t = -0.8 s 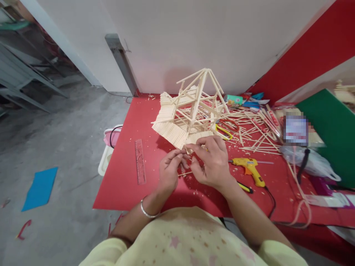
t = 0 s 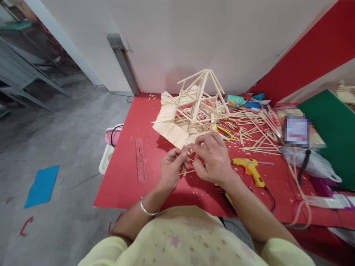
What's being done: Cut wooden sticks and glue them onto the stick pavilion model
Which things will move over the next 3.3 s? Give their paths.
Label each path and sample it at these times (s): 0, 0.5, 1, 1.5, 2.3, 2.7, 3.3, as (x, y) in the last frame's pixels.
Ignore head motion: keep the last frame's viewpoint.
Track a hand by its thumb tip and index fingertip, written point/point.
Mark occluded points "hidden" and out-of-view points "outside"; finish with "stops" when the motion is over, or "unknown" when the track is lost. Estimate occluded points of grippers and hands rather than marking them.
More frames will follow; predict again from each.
left hand: (187, 153)/(184, 156) (187, 153)/(184, 155) (184, 155)/(186, 151) (185, 158)/(184, 146) stops
right hand: (196, 156)/(187, 148) (194, 156)/(190, 148) (193, 158)/(193, 156) stops

